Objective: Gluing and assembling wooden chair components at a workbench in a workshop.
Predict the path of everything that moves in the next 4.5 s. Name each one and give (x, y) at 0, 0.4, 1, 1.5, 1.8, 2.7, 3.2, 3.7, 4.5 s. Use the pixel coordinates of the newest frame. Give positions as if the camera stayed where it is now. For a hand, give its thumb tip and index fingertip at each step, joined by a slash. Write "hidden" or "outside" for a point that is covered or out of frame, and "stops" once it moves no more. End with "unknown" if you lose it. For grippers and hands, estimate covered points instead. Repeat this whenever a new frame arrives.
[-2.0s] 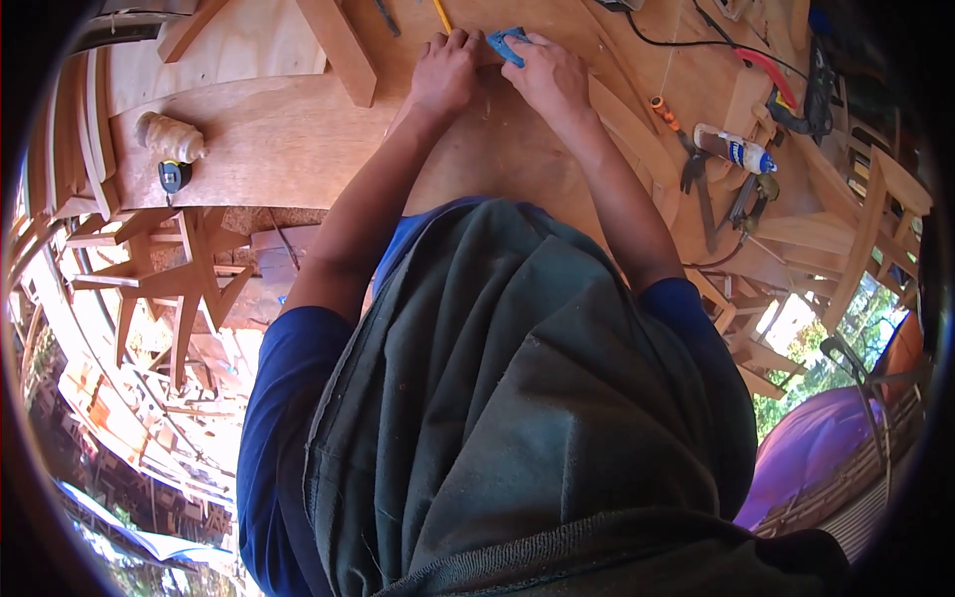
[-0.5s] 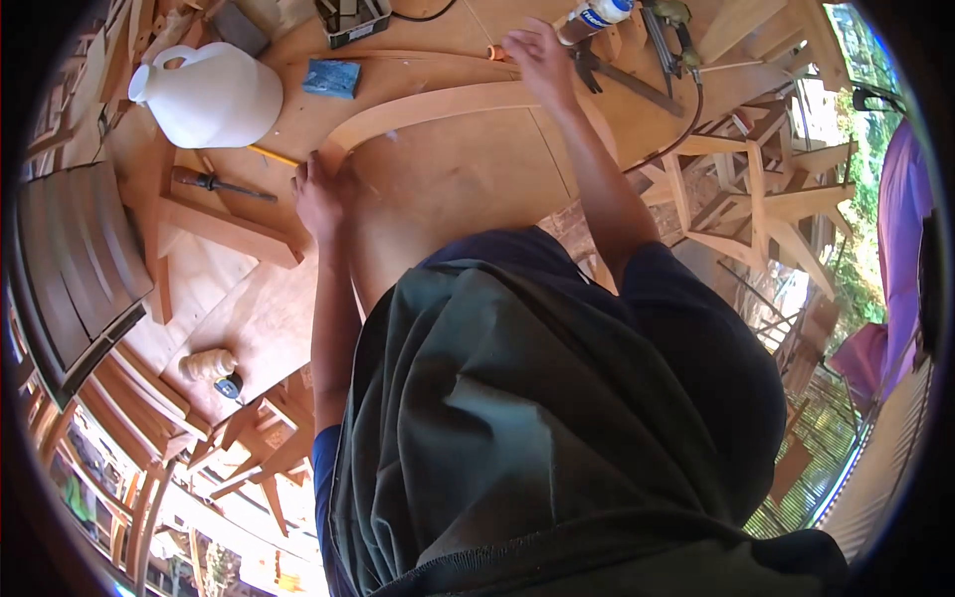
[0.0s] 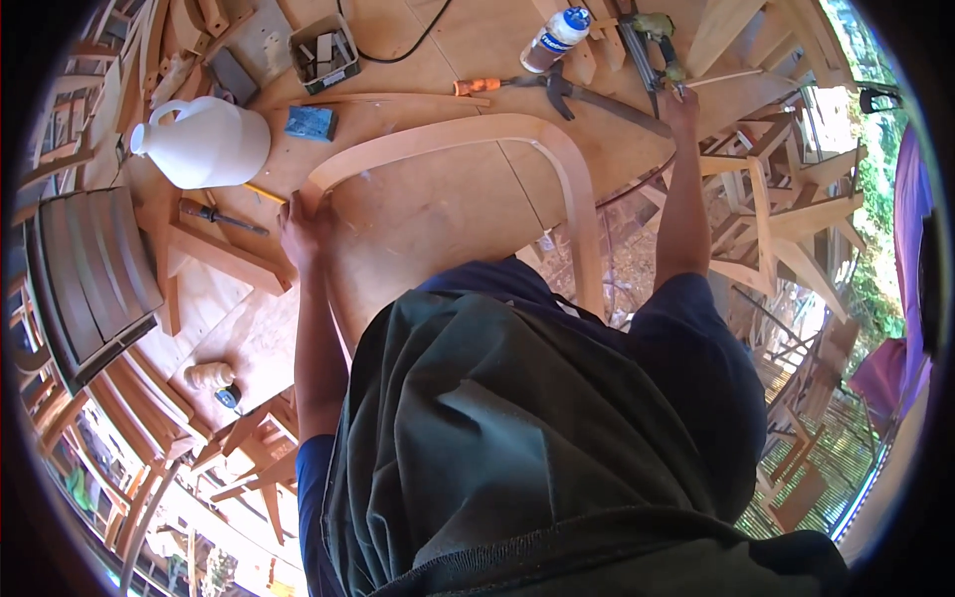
green pneumatic nail gun: (654, 52) (677, 124) (697, 256) (690, 386) (731, 343) (281, 170) (288, 173) (291, 171) (295, 166)
U-shaped wooden chair frame: (463, 130) (442, 133) (399, 135) (407, 127) (402, 144) (403, 153) (384, 165) (391, 161) (396, 157)
red air hose: (630, 187) (630, 187) (618, 404) (600, 482) (650, 395) (433, 187) (421, 178) (418, 181) (413, 186)
left hand: (329, 195)/(300, 192) (314, 206)/(282, 201) (310, 203)/(276, 199) (317, 200)/(286, 196) (327, 197)/(303, 197) (324, 204)/(312, 185) (324, 204)/(313, 189) (328, 198)/(321, 186) (329, 198)/(326, 190)
right hand: (657, 90)/(677, 89) (658, 55)/(670, 53) unknown

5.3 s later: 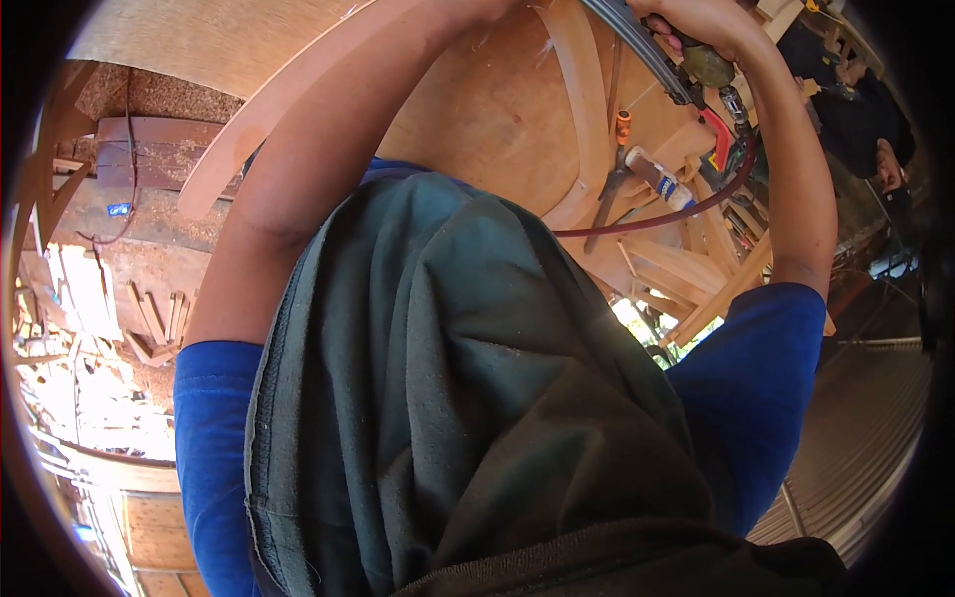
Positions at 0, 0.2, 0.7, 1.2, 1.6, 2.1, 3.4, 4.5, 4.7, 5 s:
green pneumatic nail gun: (668, 45) (668, 45) (674, 51) (607, 122) (504, 132) (492, 124) (653, 60) (649, 60) (654, 67) (660, 69)
U-shaped wooden chair frame: (583, 87) (583, 87) (588, 92) (567, 20) (590, 94) stops
red air hose: (667, 218) (666, 217) (669, 239) (564, 265) (462, 257) (461, 249) (283, 13) (270, 38) (268, 23) (269, 28)
right hand: (635, 7)/(650, 23) (637, 8)/(652, 22) (646, 19)/(662, 35) (616, 129)/(590, 106) (521, 140)/(499, 121) (505, 159)/(497, 141) (646, 19)/(638, 10) (636, 10)/(627, 4) (642, 11)/(643, 9) (638, 1)/outside

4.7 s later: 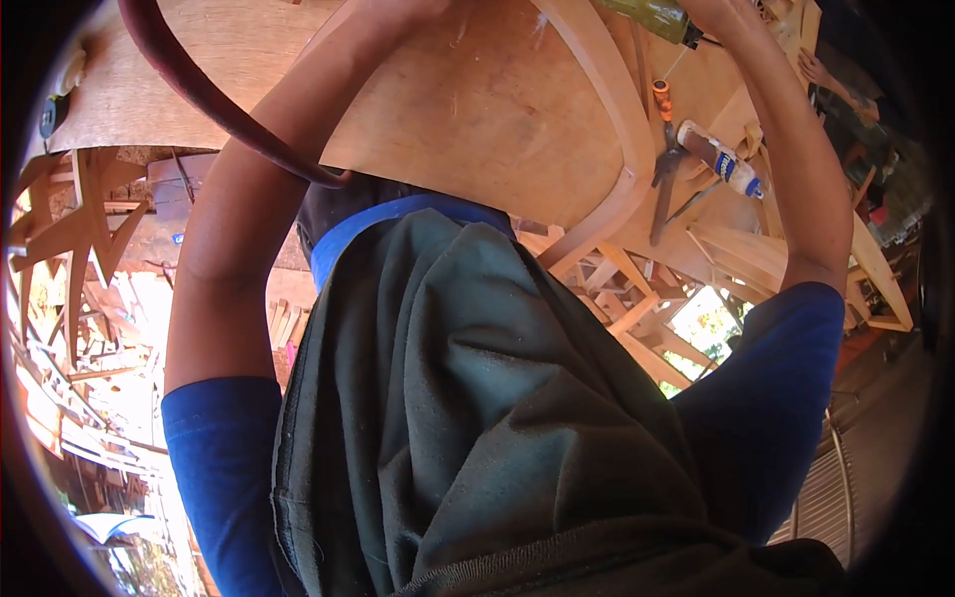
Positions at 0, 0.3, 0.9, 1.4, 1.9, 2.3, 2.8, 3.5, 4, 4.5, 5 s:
green pneumatic nail gun: (651, 15) (655, 14) (655, 26) (647, 25) (645, 22) (644, 39) (623, 241) (642, 227) (656, 213) (670, 225) (670, 225)
U-shaped wooden chair frame: (607, 72) (608, 71) (610, 73) (609, 75) (608, 74) (615, 84) (608, 71) (594, 70) (595, 66) (588, 39) outside
red air hose: (206, 101) (232, 80) (436, 149) (240, 140) (223, 133) outside (545, 176) (519, 245) (574, 237) (729, 245) (729, 245)
right hand: outside outside outside outside outside outside (606, 264)/(627, 246) (636, 243)/(647, 238) (647, 237)/(659, 214) outside outside

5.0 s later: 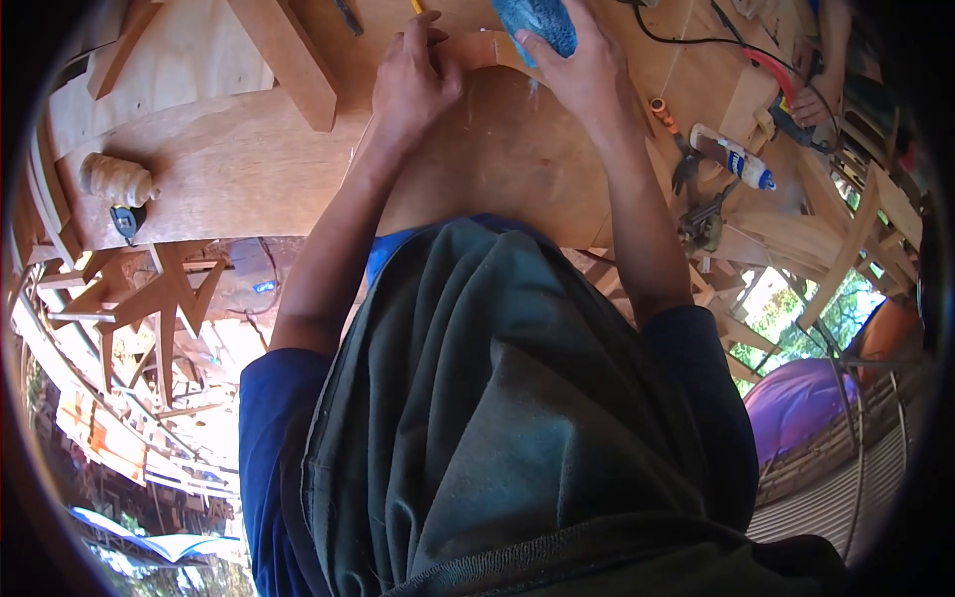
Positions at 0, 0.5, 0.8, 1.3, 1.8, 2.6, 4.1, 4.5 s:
blue sanding block: (536, 24) (506, 117) (493, 125) (496, 103) (557, 92) (492, 3) (706, 179) (711, 185)
U-shaped wooden chair frame: (500, 49) (598, 103) (601, 107) (620, 121) (627, 125) (615, 117) (606, 107) (566, 72)
left hand: (442, 50)/(436, 13) (440, 49)/(434, 16) (448, 69)/(456, 32) (441, 76)/(466, 28) (447, 72)/(462, 25) (451, 73)/(452, 12) (402, 73)/(394, 15) (340, 166)/(292, 132)
right hand: (526, 35)/outside (510, 125)/(513, 90) (491, 121)/(488, 110) (509, 87)/(489, 90) (583, 97)/(560, 74) (484, 20)/outside (697, 176)/(717, 179) (657, 217)/(684, 210)

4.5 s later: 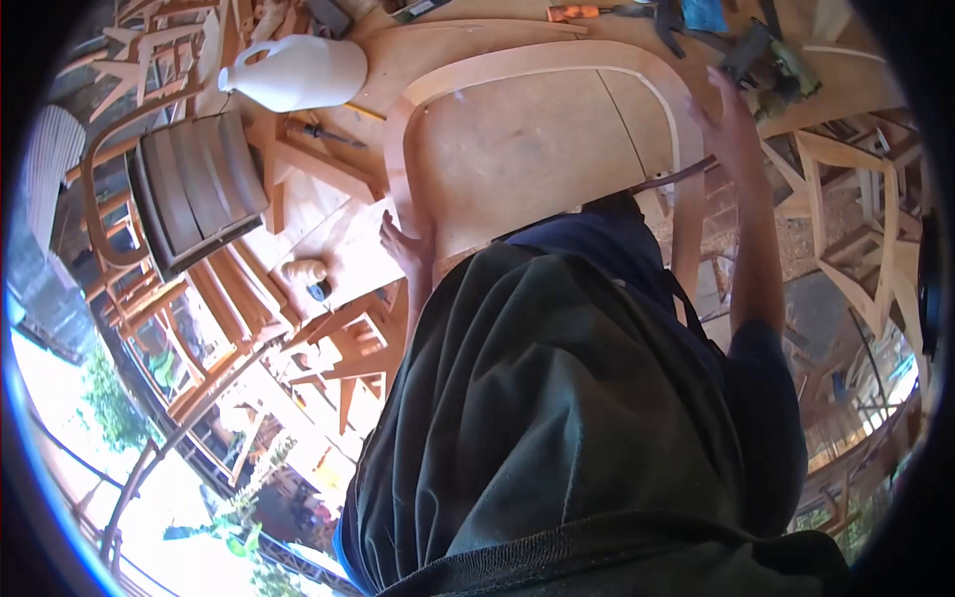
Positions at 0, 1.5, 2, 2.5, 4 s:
U-shaped wooden chair frame: (537, 57) (432, 71) (494, 57) (526, 41) (453, 206)
red air hose: (671, 178) (644, 304) (675, 294) (660, 214) hidden
left hand: (429, 222)/(384, 214) (451, 288)/(419, 275) (451, 288)/(416, 276) (452, 289)/(419, 276) (396, 124)/(437, 61)
right hand: (683, 96)/(707, 63) (734, 259)/(727, 260) (748, 238)/(766, 243) (736, 173)/(769, 172) (667, 337)/(614, 255)

